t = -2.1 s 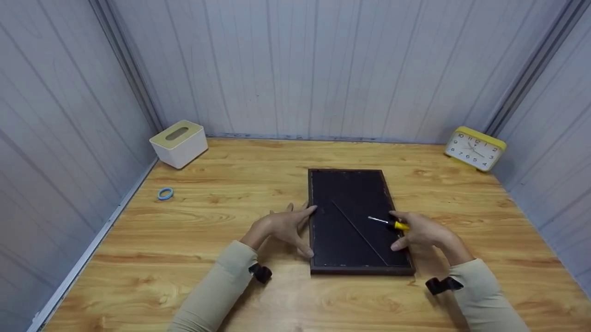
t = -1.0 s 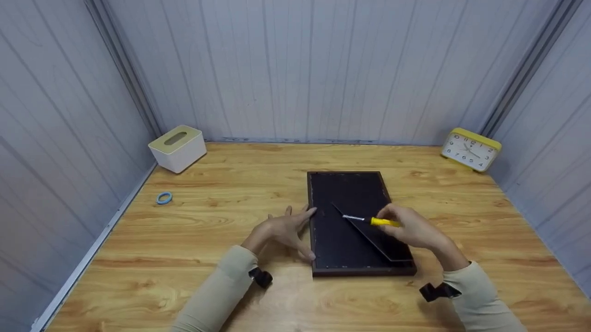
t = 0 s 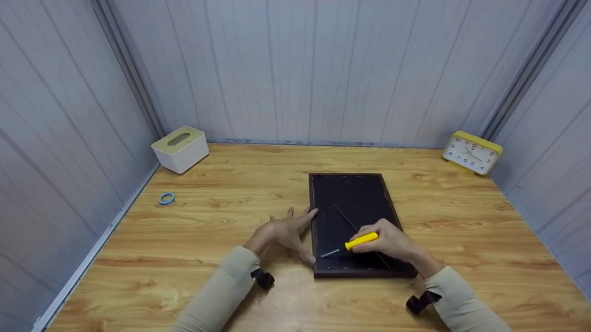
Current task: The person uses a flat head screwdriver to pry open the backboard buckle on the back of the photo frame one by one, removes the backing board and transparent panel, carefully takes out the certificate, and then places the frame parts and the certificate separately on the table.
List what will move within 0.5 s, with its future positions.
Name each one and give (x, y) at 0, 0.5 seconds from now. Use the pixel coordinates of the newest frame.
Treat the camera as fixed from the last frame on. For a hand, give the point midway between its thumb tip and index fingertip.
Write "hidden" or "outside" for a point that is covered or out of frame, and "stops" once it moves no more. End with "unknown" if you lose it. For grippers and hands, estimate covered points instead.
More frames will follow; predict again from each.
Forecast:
right hand: (349, 246) (338, 241)

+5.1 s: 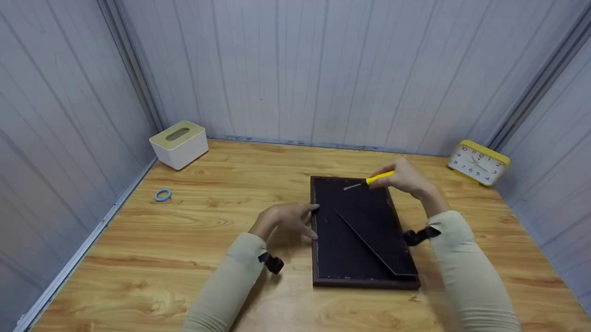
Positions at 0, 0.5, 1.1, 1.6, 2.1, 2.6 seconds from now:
yellow-handled screwdriver: (370, 180) (438, 217) (437, 227) (437, 229) (438, 237) (440, 250)
right hand: (366, 180) (435, 215) (437, 225) (438, 228) (439, 237) (441, 248)

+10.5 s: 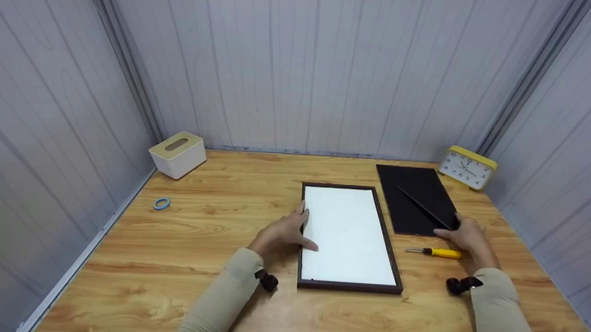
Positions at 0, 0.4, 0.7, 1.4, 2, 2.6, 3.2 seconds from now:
dark brown photo frame with clear panel: (344, 234) (344, 234) (344, 234) (344, 234) (335, 247) (329, 256) (329, 256)
white certificate with red border: (344, 233) (344, 233) (344, 233) (344, 233) (335, 246) (329, 255) (329, 255)
right hand: (444, 219) (442, 219) (442, 219) (407, 208) (366, 247) (362, 257) (361, 256)

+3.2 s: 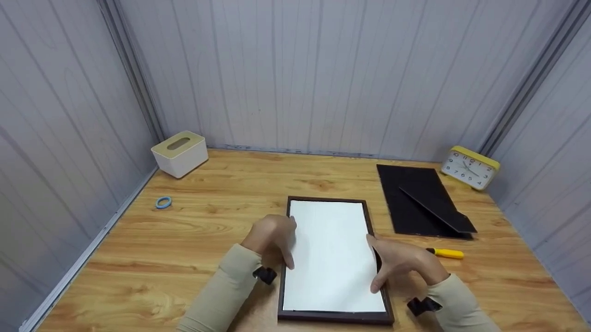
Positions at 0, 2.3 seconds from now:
white certificate with red border: (331, 255) (350, 204)
right hand: (363, 256) (393, 197)

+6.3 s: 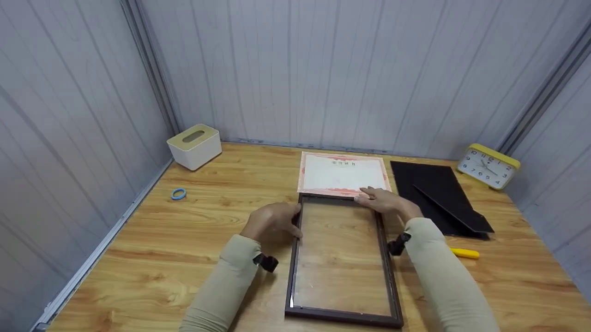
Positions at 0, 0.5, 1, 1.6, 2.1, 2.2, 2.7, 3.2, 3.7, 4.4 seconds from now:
right hand: (355, 193) (371, 219) (374, 231) (375, 221) (378, 218) (378, 218) (377, 221) stops

